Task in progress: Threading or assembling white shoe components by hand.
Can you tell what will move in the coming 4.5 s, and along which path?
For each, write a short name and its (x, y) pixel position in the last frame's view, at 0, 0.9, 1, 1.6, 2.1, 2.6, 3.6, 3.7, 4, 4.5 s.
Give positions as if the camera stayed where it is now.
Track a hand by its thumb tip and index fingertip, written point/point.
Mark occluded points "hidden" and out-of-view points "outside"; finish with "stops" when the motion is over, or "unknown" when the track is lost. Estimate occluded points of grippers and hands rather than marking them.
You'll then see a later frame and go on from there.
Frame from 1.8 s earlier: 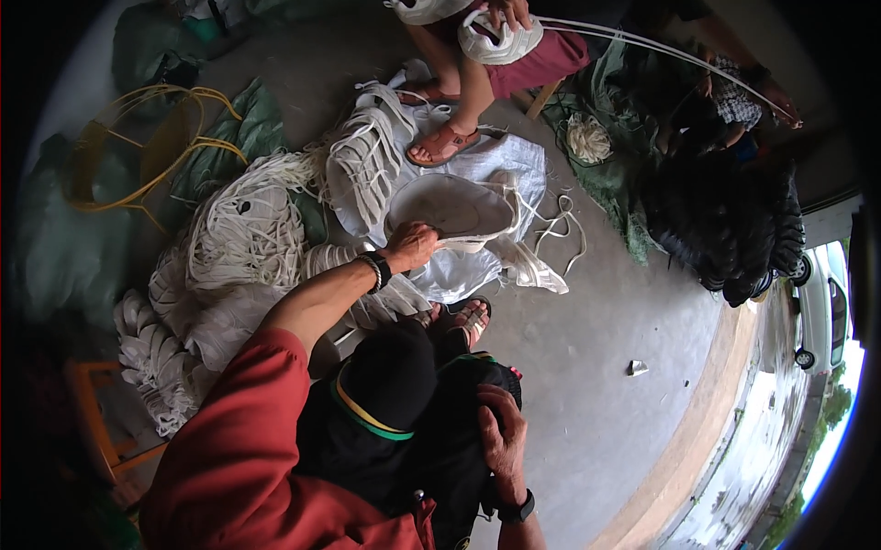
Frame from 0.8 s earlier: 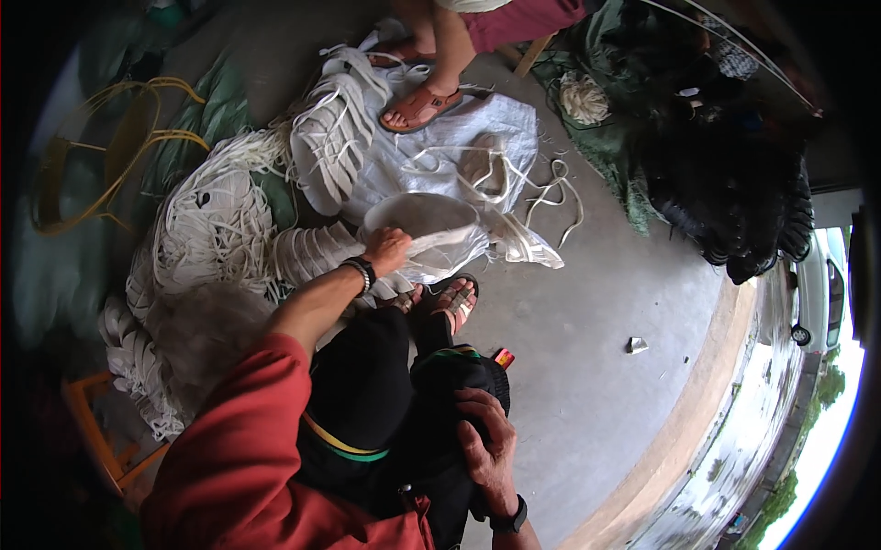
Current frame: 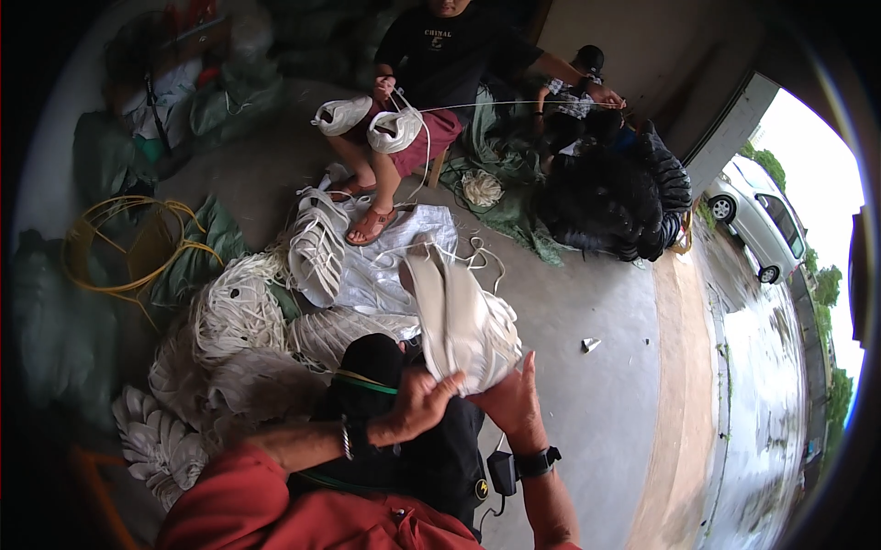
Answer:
stack of white shoe uppers: (461, 323) (550, 403) (572, 404) (513, 391) (459, 400) (456, 411) (458, 399) (459, 398) (459, 394) (451, 378)
left hand: (461, 373)/(464, 378) (480, 492)/(497, 456) (449, 502)/(478, 466) (445, 512)/(449, 512) (433, 393)/(435, 352) (442, 379)/(447, 331) (396, 386)/(397, 368) (368, 378)/(369, 363) (239, 391)/(213, 372) (236, 418)/(221, 413)
right hand: (530, 358)/(485, 339) (569, 412)/(547, 389) (594, 410)/(572, 388) (550, 347)/(545, 334) (481, 339)/(475, 329) (456, 364)/(476, 332) (470, 354)/(483, 334) (474, 353)/(486, 334) (478, 347)/(490, 331) (456, 326)/(468, 320)

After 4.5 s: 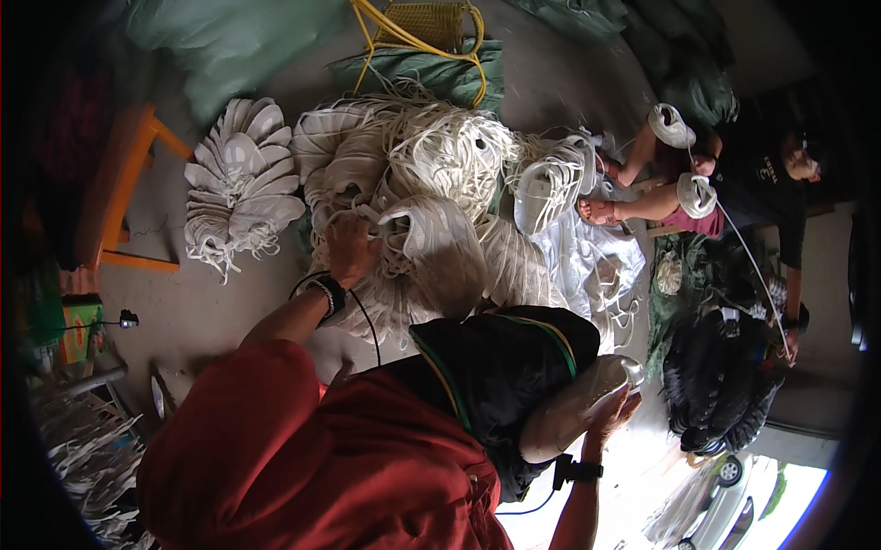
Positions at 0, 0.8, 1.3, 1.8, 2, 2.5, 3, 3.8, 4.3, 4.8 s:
stack of white shoe uppers: (578, 406) (574, 416) (573, 404) (572, 406) (603, 431) stops
white shoelace: hidden hidden (406, 163) (542, 293) (574, 455) (567, 477) (557, 473) (547, 450) (552, 453) (550, 475)
white shoelace: hidden hidden (410, 180) (549, 303) (547, 403) (520, 423) (547, 439) (535, 430) (544, 470) (529, 466)
left hand: (377, 241)/(366, 223) (403, 178)/(410, 149) (391, 176)/(388, 176) (534, 308)/(533, 302) (566, 466)/(571, 455) (540, 504)/(592, 457) (532, 389)/(546, 389) (519, 417)/(554, 403) (546, 411)/(552, 408) (454, 437)/(461, 431)
right hand: (628, 387)/(628, 386) (621, 403)/(629, 398) (623, 391)/(627, 389) (610, 394)/(637, 388) (552, 429)/(596, 400) (525, 481)/(512, 475) outside (558, 496)/(557, 494) (531, 480)/(547, 467) (530, 429)/(552, 417)

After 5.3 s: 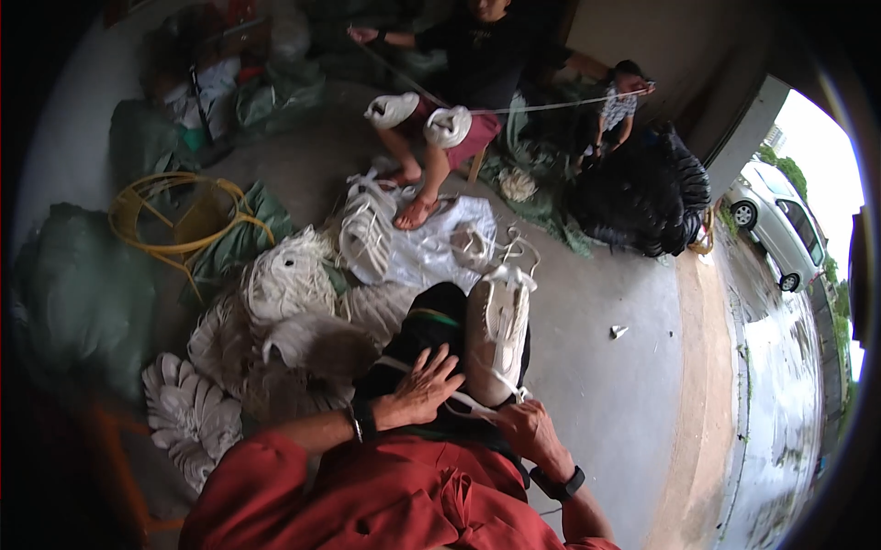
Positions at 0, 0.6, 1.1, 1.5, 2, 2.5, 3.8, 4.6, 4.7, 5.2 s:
white shoelace: (475, 404) (477, 383) (499, 342) (559, 372) (480, 394) (494, 380) (498, 357) (492, 345) (491, 345) (486, 335)
left hand: (440, 398)/(453, 383) (445, 356)/(442, 370) (373, 303)/(377, 313) (439, 356)/(436, 362) (468, 398)/(456, 396) (430, 365)/(421, 363) (486, 358)/(478, 368) (483, 326)/(462, 332) stops
right hand: (502, 427)/(499, 416) (496, 417)/(488, 420) (616, 372)/(601, 385) (667, 368)/(668, 364) (499, 395)/(494, 390) (584, 392)/(581, 394) (525, 362)/(520, 338) (508, 347)/(506, 344) (506, 347)/(505, 344) (499, 338)/(498, 339)

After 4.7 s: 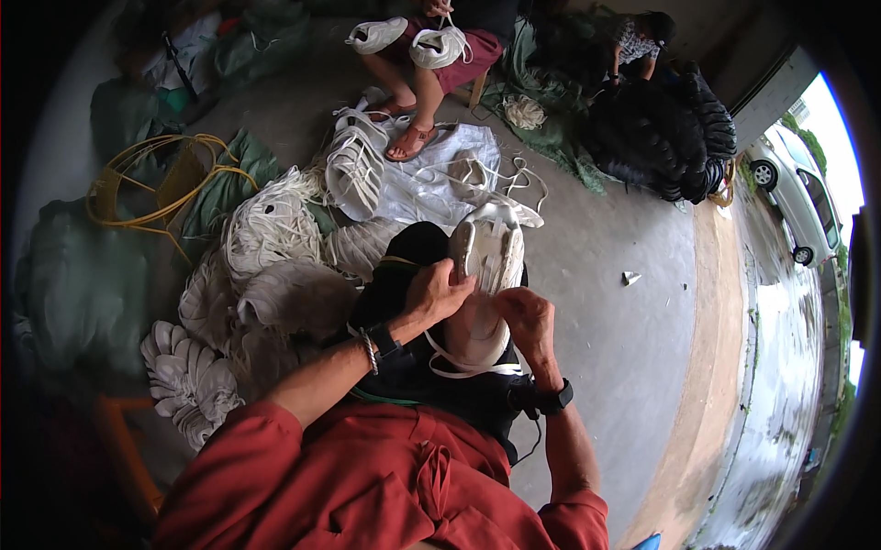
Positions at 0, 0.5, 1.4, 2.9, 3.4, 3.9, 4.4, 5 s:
white shoelace: (485, 300) (478, 287) (484, 282) (471, 294) (481, 290) (484, 286) (498, 283) (496, 289)
left hand: (474, 276)/(450, 279) (471, 280)/(452, 279) (477, 290)/(477, 280) (266, 252)/(267, 256) (180, 317)/(178, 319) (167, 360)/(166, 363) (215, 291)/(219, 290) (462, 301)/(460, 315)
right hand: (502, 303)/(501, 299) (493, 293)/(492, 293) (499, 290)/(497, 283) (654, 328)/(653, 328) (711, 386)/(709, 384) (718, 437)/(716, 436) (683, 484)/(686, 483) (628, 498)/(624, 498)

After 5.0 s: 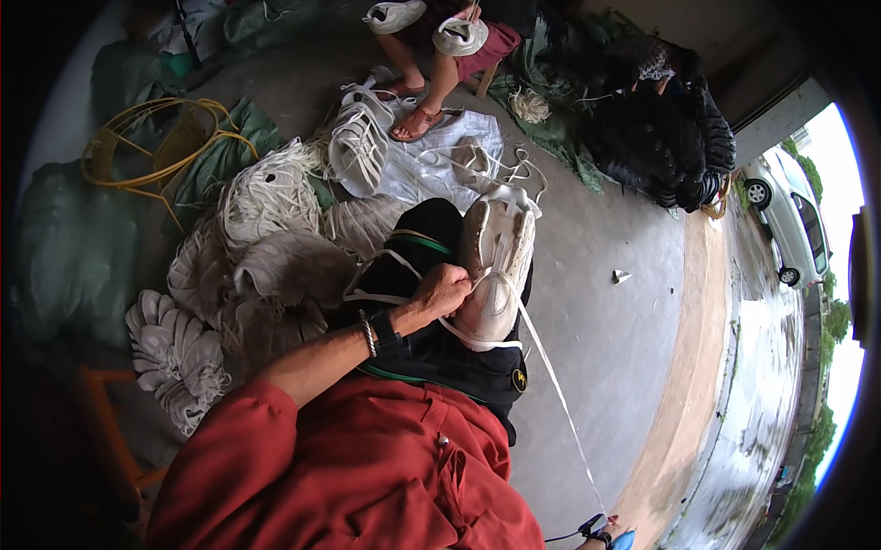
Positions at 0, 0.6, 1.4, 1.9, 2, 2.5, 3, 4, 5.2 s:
white shoelace: (496, 275) (493, 277) (492, 274) (489, 271) (491, 272) (492, 272) (493, 266) (470, 265) (473, 273)
left hand: (470, 282)/(467, 295) (470, 273)/(463, 284) (468, 273)/(461, 276) (473, 270)/(458, 276) (472, 271)/(457, 277) (479, 279)/(469, 284) (475, 276)/(479, 262) (466, 277)/(474, 265) (465, 294)/(478, 275)
right hand: (608, 490)/(605, 490) (579, 347)/(573, 349) (512, 278)/(511, 285) (510, 271)/(520, 278) (510, 277)/(519, 278) (511, 276)/(517, 280) (502, 249)/(501, 243) (474, 272)/(475, 255) (478, 277)/(481, 243)

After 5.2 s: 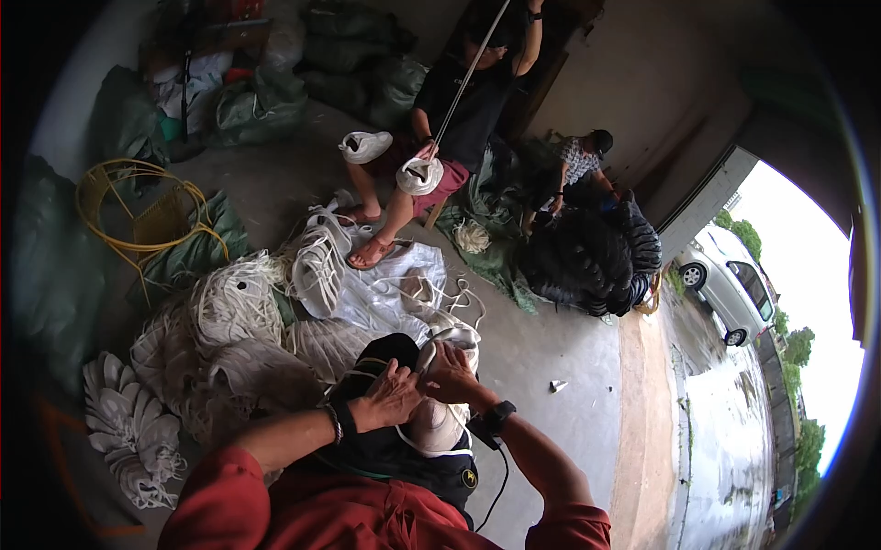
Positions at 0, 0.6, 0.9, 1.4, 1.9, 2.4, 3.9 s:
white shoelace: (423, 385) (443, 390) (456, 391) (449, 422) (449, 406) (454, 412) (415, 375)
left hand: (417, 401)/(428, 386) (411, 397)/(419, 382) (452, 393)/(447, 390) (494, 513)/(478, 507) (456, 373)/(446, 379) (460, 383)/(449, 385) (408, 350)/(412, 362)
right hand: (426, 388)/(429, 361) (468, 359)/(468, 357) (465, 387)/(461, 384) (455, 373)/(455, 368) (467, 394)/(454, 378) (453, 391)/(452, 378) (435, 372)/(428, 374)

